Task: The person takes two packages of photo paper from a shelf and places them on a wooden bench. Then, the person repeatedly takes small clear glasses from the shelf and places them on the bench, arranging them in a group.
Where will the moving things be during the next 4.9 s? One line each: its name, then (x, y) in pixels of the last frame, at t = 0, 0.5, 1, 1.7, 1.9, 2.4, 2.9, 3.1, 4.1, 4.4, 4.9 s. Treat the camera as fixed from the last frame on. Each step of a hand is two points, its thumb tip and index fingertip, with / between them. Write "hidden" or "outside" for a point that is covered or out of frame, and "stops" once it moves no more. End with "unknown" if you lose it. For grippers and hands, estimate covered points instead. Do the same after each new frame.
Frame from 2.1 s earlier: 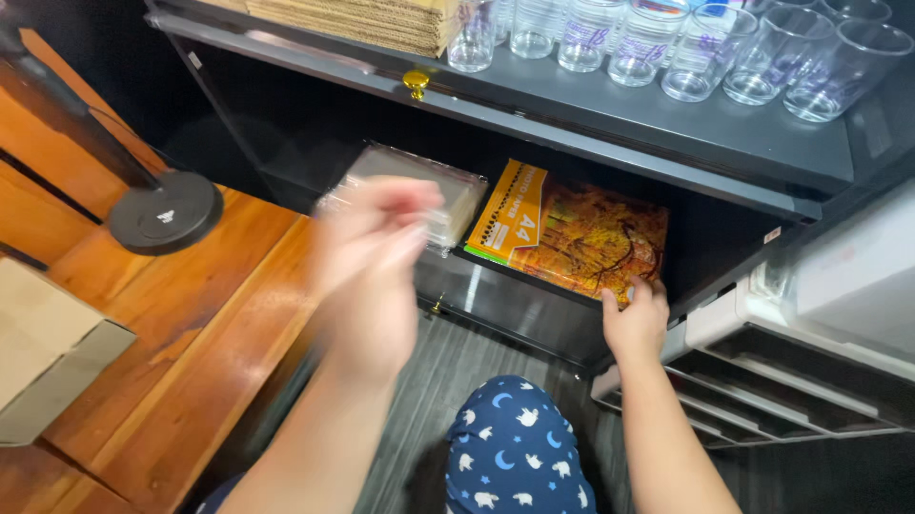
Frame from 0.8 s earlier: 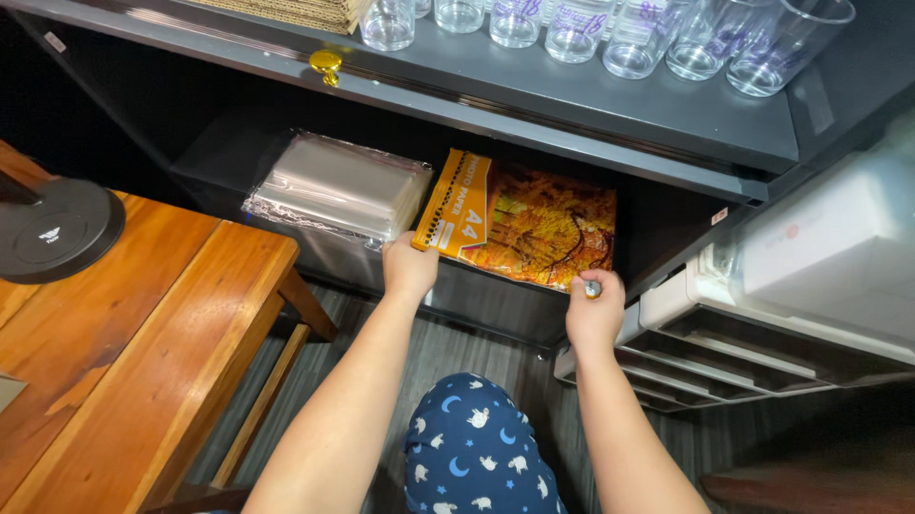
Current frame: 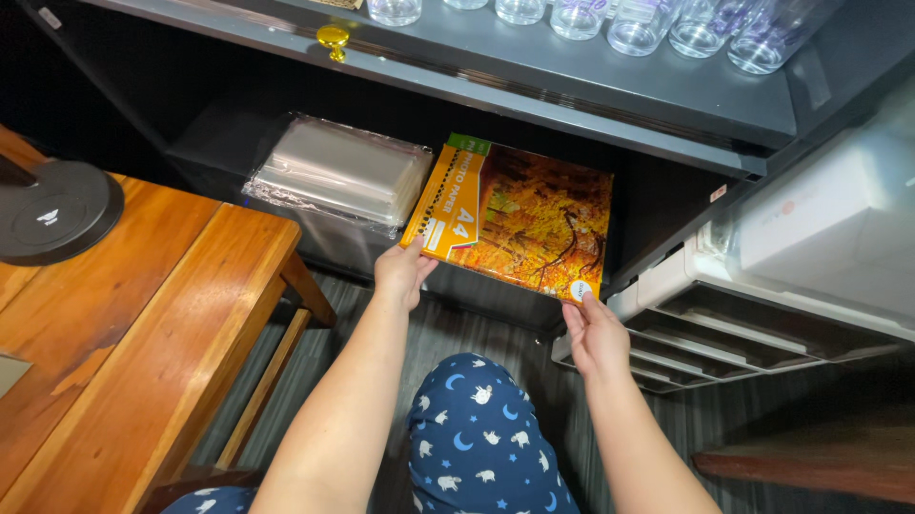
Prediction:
orange A4 photo paper pack: (510, 220) (510, 222) (507, 224) (362, 286) (217, 355) outside outside outside outside outside outside
left hand: (421, 233)/(414, 239) (422, 237)/(413, 239) (416, 237)/(407, 236) (244, 358)/(232, 346) (90, 488)/(75, 475) outside outside outside outside outside outside
right hand: (589, 292)/(586, 292) (581, 291)/(580, 293) (578, 291)/(580, 287) (499, 316)/(497, 303) (400, 345)/(398, 328) outside outside outside outside outside (222, 427)/(216, 413)

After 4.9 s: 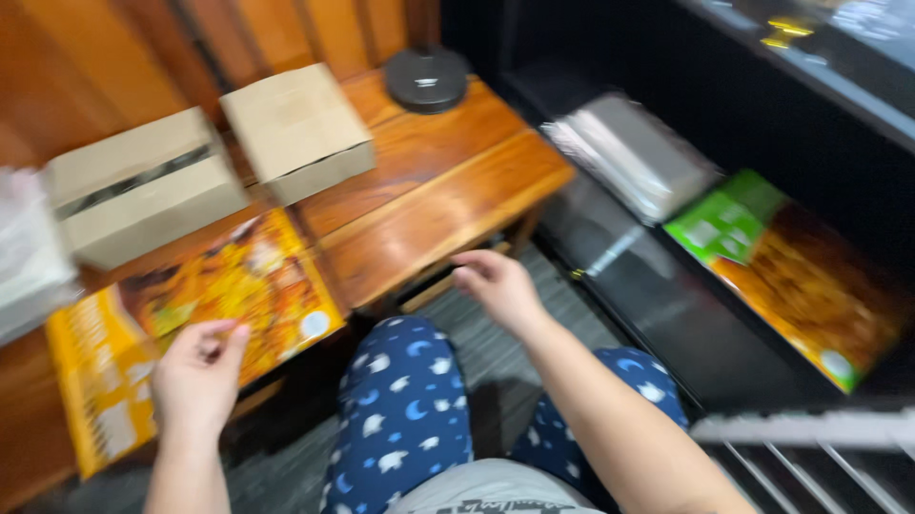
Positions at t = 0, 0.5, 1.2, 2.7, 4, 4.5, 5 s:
green A4 photo paper pack: (786, 276) (786, 276) (786, 276) (737, 277) (678, 249) (347, 218) (161, 285)
left hand: (241, 330)/(234, 328) (531, 226)/(526, 221) (665, 236)/(652, 236) (622, 255)/(623, 243) (542, 261)/(546, 231) (257, 302)/(248, 269) (98, 403)/(81, 373)
right hand: (456, 272)/(454, 262) (755, 338)/(760, 334) (812, 354)/(796, 361) (786, 386)/(789, 387) (745, 366)/(759, 349) (479, 262)/(485, 241) (318, 276)/(324, 254)

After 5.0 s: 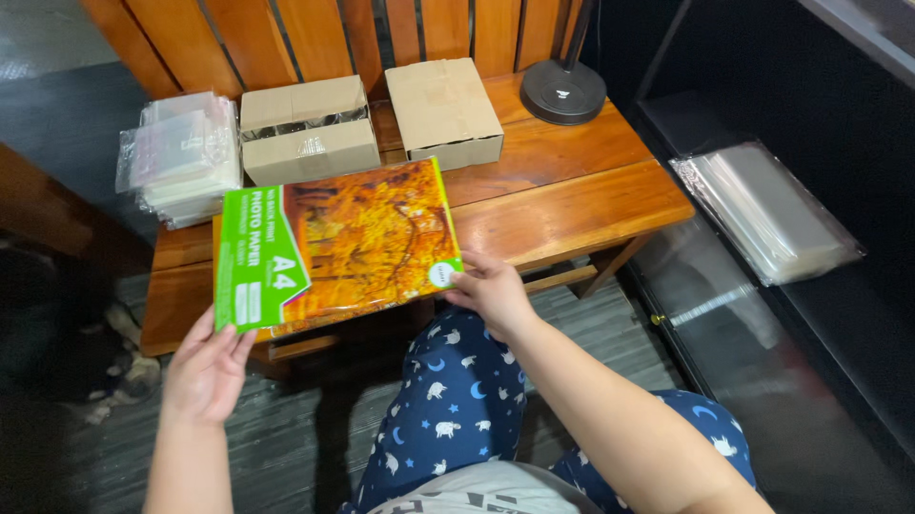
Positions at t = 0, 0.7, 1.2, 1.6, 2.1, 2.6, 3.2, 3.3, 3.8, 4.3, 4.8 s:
green A4 photo paper pack: (337, 244) (300, 263) (300, 259) (303, 260) (340, 186) stops
left hand: (233, 327)/(227, 295) (209, 349)/(193, 336) (209, 349)/(196, 340) (210, 350)/(198, 341) (223, 332)/(205, 319) (536, 246)/(534, 237) outside outside outside outside outside
right hand: (450, 273)/(457, 252) (415, 306)/(416, 273) (414, 301)/(416, 268) (416, 301)/(418, 269) (437, 296)/(446, 273) (736, 343)/(746, 329) outside outside outside outside outside

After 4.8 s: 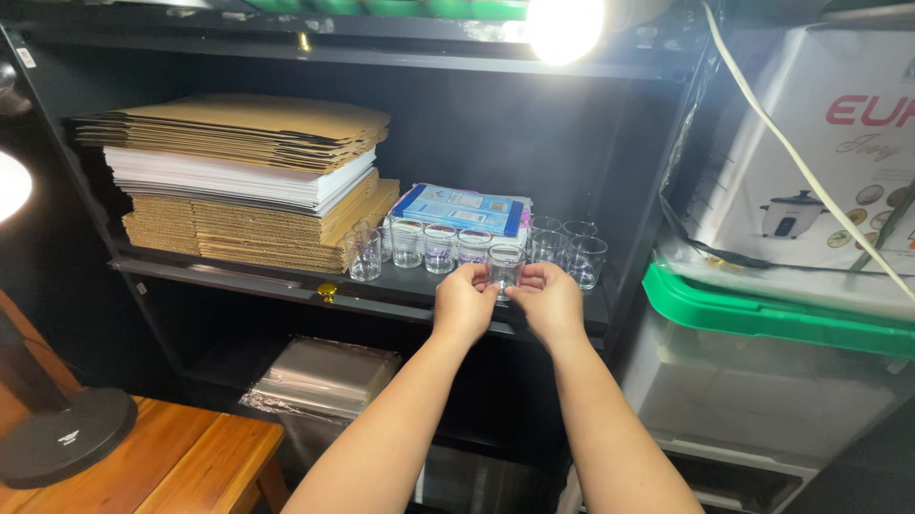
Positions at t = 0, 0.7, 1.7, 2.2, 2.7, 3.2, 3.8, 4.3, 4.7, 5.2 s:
small clear glass: (505, 270) (396, 312) (76, 504) (60, 493) (59, 493) (52, 501) stops
left hand: (499, 288)/(488, 270) (392, 334)/(373, 311) outside/(64, 512) (76, 509)/(48, 501) (78, 512)/(44, 506) (160, 513)/(133, 506) (391, 355)/(389, 343) (441, 281)/(437, 273) (457, 281)/(455, 270) (464, 283)/(457, 270)
right hand: (502, 291)/(525, 269) (399, 338)/(418, 304) outside/(112, 481) (77, 510)/(92, 476) outside/(91, 477) (160, 512)/(166, 476) (403, 352)/(407, 333) (497, 277)/(508, 263) (483, 278)/(499, 259) (479, 281)/(496, 259)

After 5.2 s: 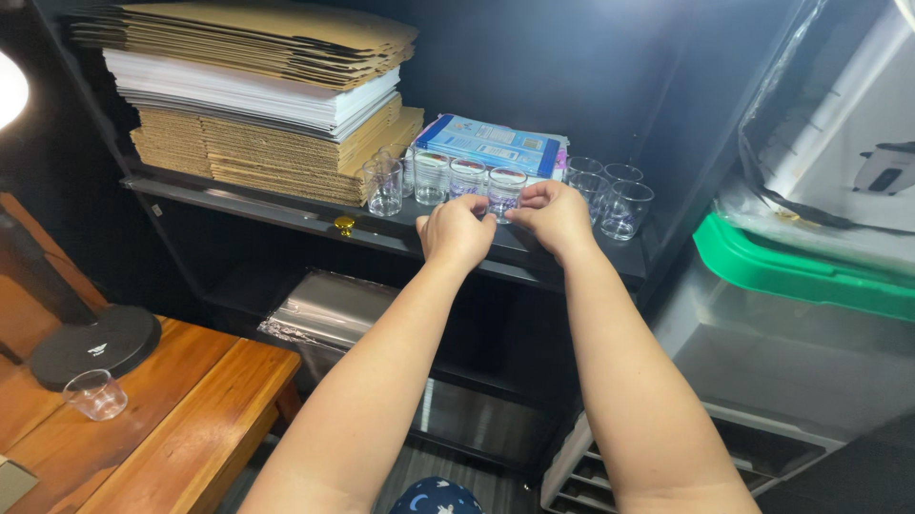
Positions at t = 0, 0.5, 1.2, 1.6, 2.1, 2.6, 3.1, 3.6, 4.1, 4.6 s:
small clear glass: (505, 194) (507, 198) (489, 211) (394, 234) (235, 301) (111, 409) (128, 411) (123, 410) (115, 405) (121, 400)
left hand: (492, 217)/(485, 203) (492, 217)/(486, 203) (476, 243)/(468, 217) (393, 268)/(378, 234) (239, 336)/(218, 308) (130, 437)/(99, 420) (153, 437)/(114, 419) (155, 437)/(113, 420) (154, 437)/(103, 421) (160, 446)/(124, 426)
right hand: (507, 217)/(526, 195) (508, 223)/(526, 194) (489, 238)/(508, 203) (400, 261)/(421, 223) (243, 329)/(262, 285) (129, 430)/(142, 387) (143, 428)/(155, 392) (140, 423)/(151, 387) (148, 434)/(148, 388) (177, 440)/(177, 397)

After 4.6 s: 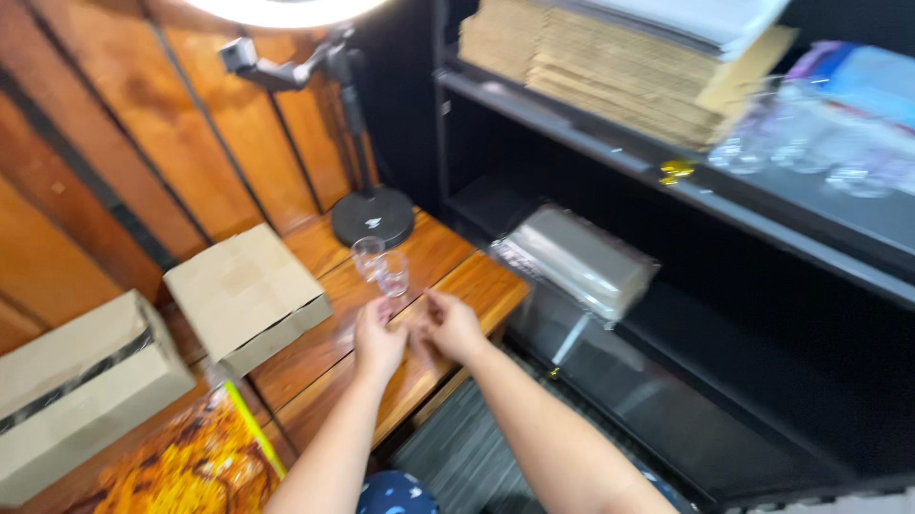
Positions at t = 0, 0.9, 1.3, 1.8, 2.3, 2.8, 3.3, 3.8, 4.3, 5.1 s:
small clear glass: (859, 164) (859, 164) (859, 164) (872, 161) (878, 159) (880, 161) (892, 162) (687, 186) (510, 247) (420, 307)
left hand: (405, 325)/(384, 298) (678, 267)/(675, 236) (867, 218)/(864, 182) (878, 212)/(852, 161) (870, 226)/(850, 167) (878, 221)/(855, 164) (883, 240)/(870, 161) (684, 269)/(673, 193) (521, 306)/(494, 258) (427, 352)/(405, 315)
right hand: (418, 326)/(424, 290) (757, 240)/(760, 216) (907, 201)/outside (876, 194)/outside (872, 205)/outside (879, 201)/outside (883, 206)/outside (688, 232)/(728, 204) (508, 279)/(535, 247) (425, 339)/(437, 300)

